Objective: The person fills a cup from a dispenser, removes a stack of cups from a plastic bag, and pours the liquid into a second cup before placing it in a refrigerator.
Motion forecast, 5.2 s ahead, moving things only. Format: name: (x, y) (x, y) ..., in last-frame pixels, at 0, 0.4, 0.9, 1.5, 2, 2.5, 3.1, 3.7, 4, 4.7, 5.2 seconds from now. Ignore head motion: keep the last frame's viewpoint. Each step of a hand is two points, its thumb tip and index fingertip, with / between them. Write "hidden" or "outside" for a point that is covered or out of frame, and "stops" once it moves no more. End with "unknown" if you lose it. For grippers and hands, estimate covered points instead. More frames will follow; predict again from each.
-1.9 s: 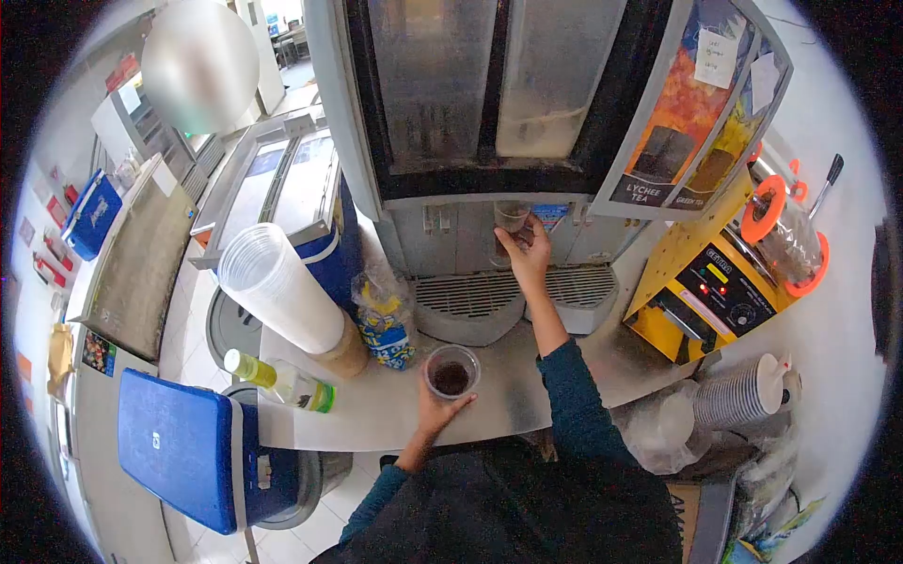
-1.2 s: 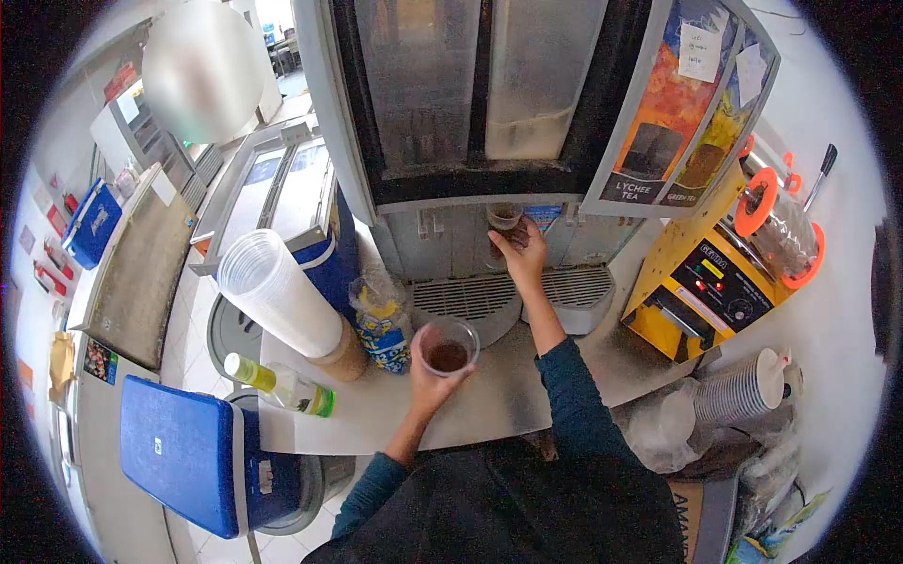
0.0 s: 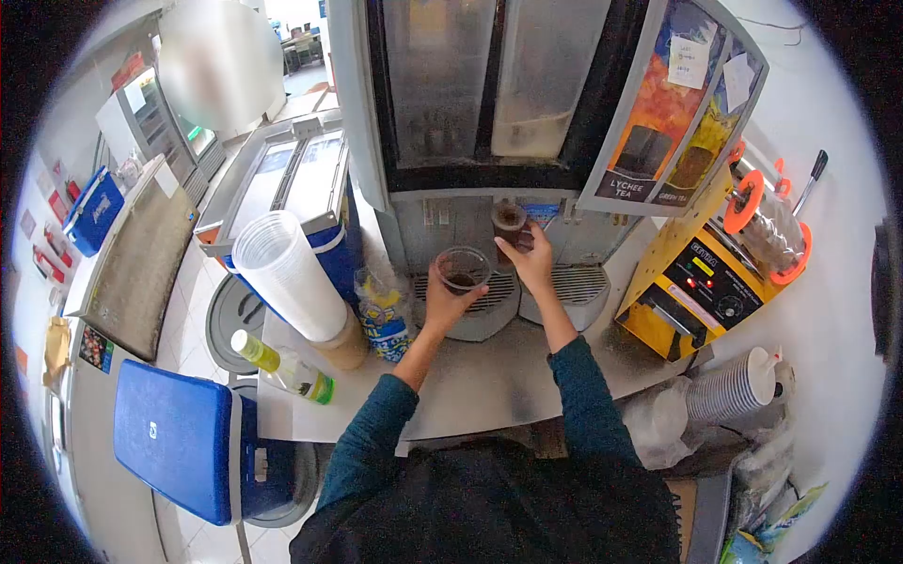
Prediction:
clear plastic cup of dark tea: (463, 272) (468, 280) (461, 285) (445, 357) (431, 375) stops
narrow clear measuring cup: (508, 228) (498, 261) (492, 265) (507, 222) (504, 224) (504, 224) (505, 221) stops
left hand: (484, 289)/(445, 255) (490, 298)/(454, 263) (485, 302)/(444, 267) (466, 377)/(433, 332) (456, 390)/(417, 355) (455, 392)/(412, 357) (450, 392)/(420, 363) (448, 391)/(423, 366) (450, 391)/(424, 365) (451, 393)/(421, 362) (414, 401)/(388, 368)
right hand: (498, 239)/(513, 221) (512, 270)/(501, 247) (499, 274)/(488, 255) (495, 226)/(515, 212) (493, 221)/(515, 208) stops

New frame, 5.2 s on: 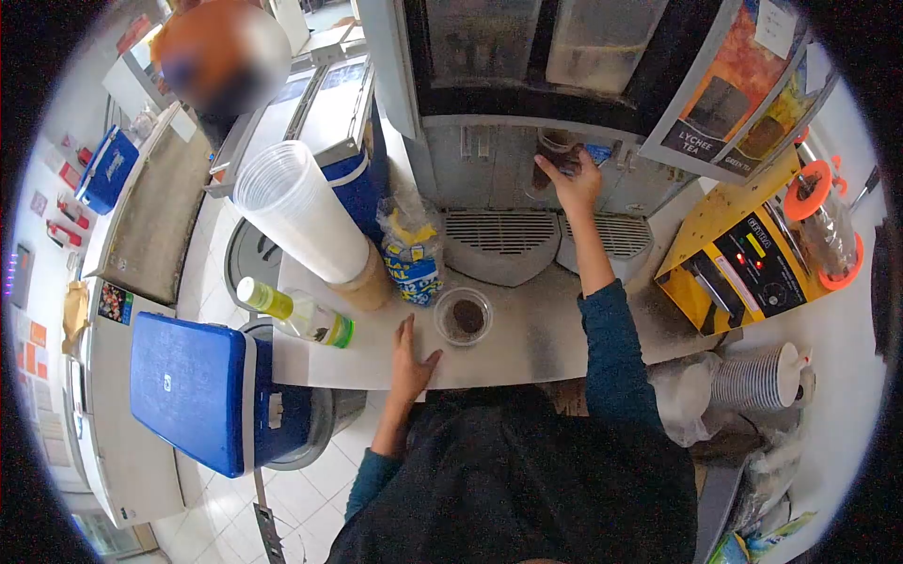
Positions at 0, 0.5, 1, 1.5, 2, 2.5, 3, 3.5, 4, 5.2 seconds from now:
narrow clear measuring cup: (552, 154) (550, 157) (554, 166) (547, 226) (502, 285) (495, 289) (495, 287) (487, 287) (485, 283) (562, 171)
empty clear plastic cup: (274, 179) (274, 179) (274, 179) (274, 179) (278, 183) (274, 187) (279, 186) (254, 172) (208, 157) (357, 342)
left hand: (438, 350)/(413, 313) (280, 204)/(258, 173) (253, 258)/(222, 219) (263, 242)/(245, 203) (262, 221)/(273, 193) (269, 228)/(273, 202) (270, 223)/(272, 200) (231, 210)/(237, 187) (177, 212)/(166, 192) (384, 367)/(294, 333)
right hand: (538, 156)/(560, 143) (542, 159)/(561, 156) (548, 170)/(567, 161) (535, 239)/(554, 214) (513, 298)/(511, 265) (507, 303)/(494, 275) (507, 298)/(488, 277) (501, 293)/(479, 280) (495, 295)/(472, 287) (539, 163)/(562, 151)

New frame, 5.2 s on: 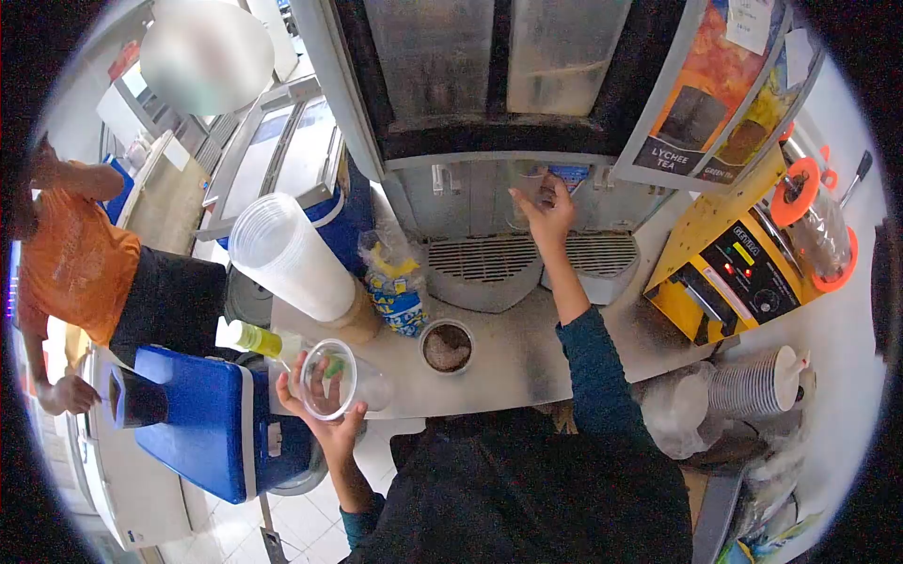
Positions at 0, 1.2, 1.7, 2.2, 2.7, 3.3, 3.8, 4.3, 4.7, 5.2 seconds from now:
clear plastic cup of dark tea: (447, 347) (447, 347) (447, 347) (447, 347) (447, 347) (447, 347) (448, 349) (444, 347) (417, 367) (329, 473)
narrow clear measuring cup: (536, 197) (531, 205) (475, 308) (457, 313) (519, 244) (525, 229) (525, 229) (525, 229) (525, 229) hidden
empty clear plastic cup: (339, 381) (353, 385) (353, 386) (352, 385) (364, 353) (460, 230) (468, 232) stops
left hand: (365, 404)/(280, 372) (384, 402)/(314, 376) (382, 402)/(313, 378) (379, 402)/(314, 380) (394, 376)/(323, 344) (476, 253)/(427, 206) (391, 339)/(383, 321) (401, 358)/(420, 334) (371, 384)/(394, 355) (316, 484)/(316, 463)
right hand: (512, 191)/(536, 176) (513, 207)/(537, 183) (487, 314)/(468, 302) (468, 329)/(449, 324) (508, 261)/(526, 239) (525, 269)/(558, 246) (443, 387)/(470, 321) (429, 370)/(454, 318) (409, 398)/(413, 339) (340, 503)/(298, 459)

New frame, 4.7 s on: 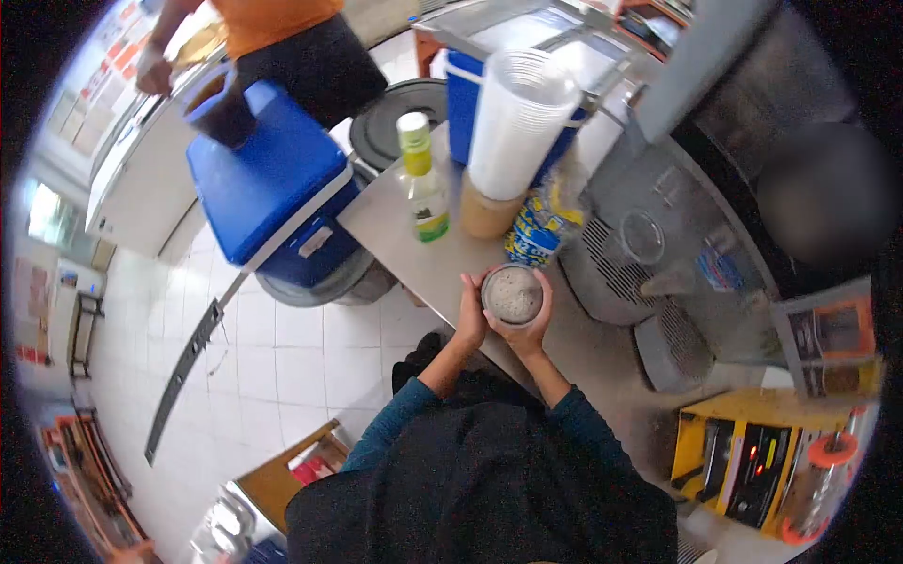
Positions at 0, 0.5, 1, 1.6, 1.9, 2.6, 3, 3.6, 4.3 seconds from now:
clear plastic cup of dark tea: (512, 296) (348, 310) (198, 349) (113, 354) (95, 351) (72, 329) (61, 310) (52, 280) (50, 269)
left hand: (462, 274)/(497, 269) (323, 309)/(343, 292) (198, 357)/(200, 340) (119, 365)/(117, 352) (101, 359)/(99, 346) (67, 337)/(70, 326) (56, 317)/(60, 307) (54, 284)/(51, 280) (52, 268)/(50, 269)
right hand: (486, 313)/(536, 273) (335, 343)/(340, 275) (195, 381)/(177, 331) (110, 377)/(98, 344) (93, 366)/(85, 341) (75, 338)/(71, 322) (64, 315)/(60, 304) (53, 286)/(52, 277) (50, 271)/(50, 266)

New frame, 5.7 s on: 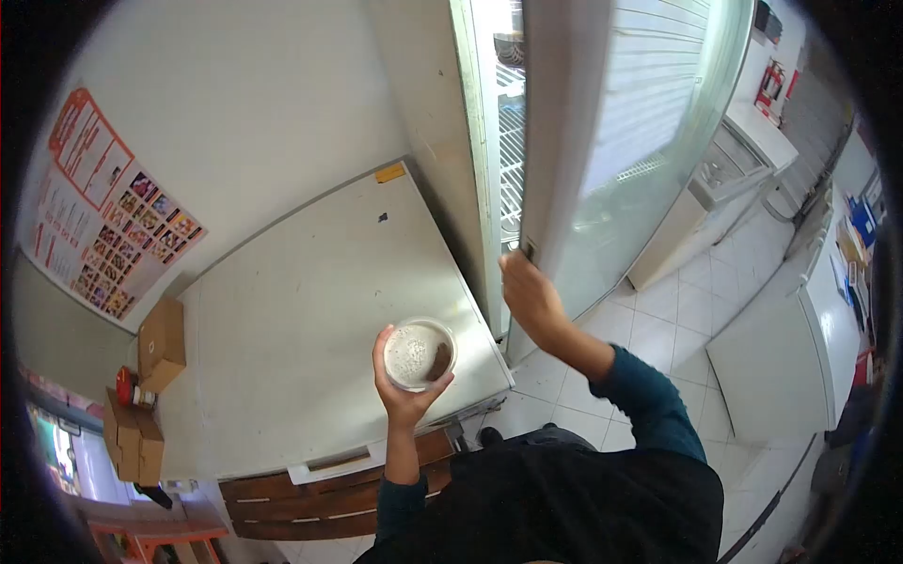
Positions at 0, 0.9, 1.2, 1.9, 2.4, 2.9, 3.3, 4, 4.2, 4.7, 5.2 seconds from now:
clear plastic cup of dark tea: (419, 355) (504, 255) (501, 180) (492, 173) (490, 175) (488, 174) (476, 156) stops
glass refrigerator door: (628, 162) (771, 341) (775, 330) (762, 316) (762, 320) (762, 317) (763, 315) (772, 311) (773, 313) (794, 284) (794, 284)
left hand: (450, 376)/(390, 331) (539, 290)/(485, 215) (533, 201)/(472, 155) (520, 182)/(463, 159) (520, 196)/(453, 173) (518, 195)/(466, 170) (505, 173)/(460, 155) (504, 170)/(458, 155) (507, 173)/(459, 156) (529, 235)/(465, 197) (557, 156)/(555, 105)
right hand: (518, 292)/(516, 272) (707, 558)/outside (732, 553)/(758, 562) (746, 504)/(778, 509) (736, 490)/(769, 493) (714, 483)/(748, 484) (711, 479)/(742, 481) (708, 473)/(734, 478) (706, 469)/(732, 477) (669, 354)/(704, 354) (589, 144)/(604, 111)

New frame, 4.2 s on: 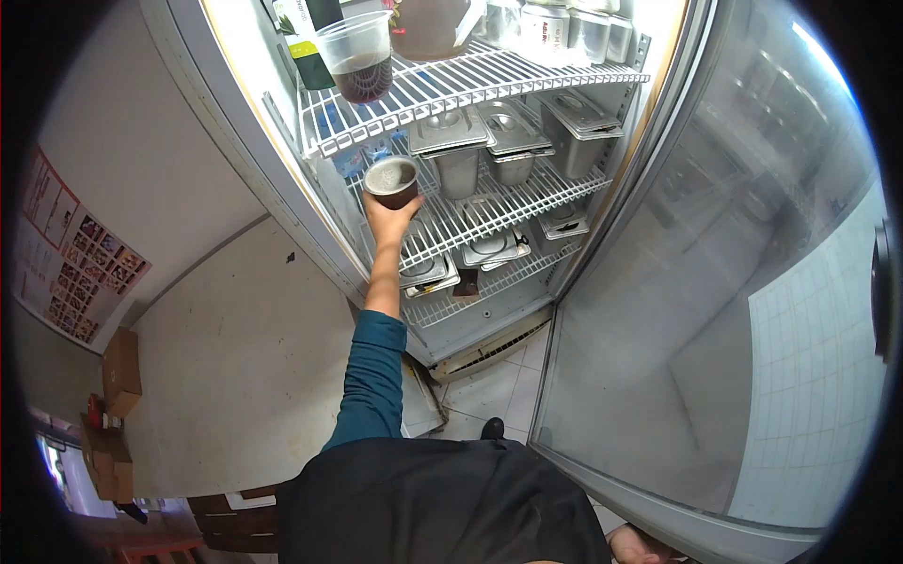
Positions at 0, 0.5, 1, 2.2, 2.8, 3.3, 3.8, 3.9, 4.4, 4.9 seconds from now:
glass refrigerator door: (713, 310) (730, 280) (730, 280) (730, 280) (718, 352) (547, 189) (725, 394) (743, 428) hidden hidden
deep lidded steel container: (451, 148) (451, 148) (464, 145) (467, 132) (448, 146) hidden hidden hidden hidden hidden
left hand: (421, 197)/(376, 184) (440, 258)/(379, 225) (465, 177)/(461, 127) (489, 150)/(467, 116) (403, 386)/(399, 361) (488, 471)/(466, 425) unknown
right hand: (647, 475)/(677, 481) (582, 368)/(619, 366) (506, 161)/(520, 126) (522, 207)/(540, 174) (677, 563)/outside outside/(522, 563) unknown

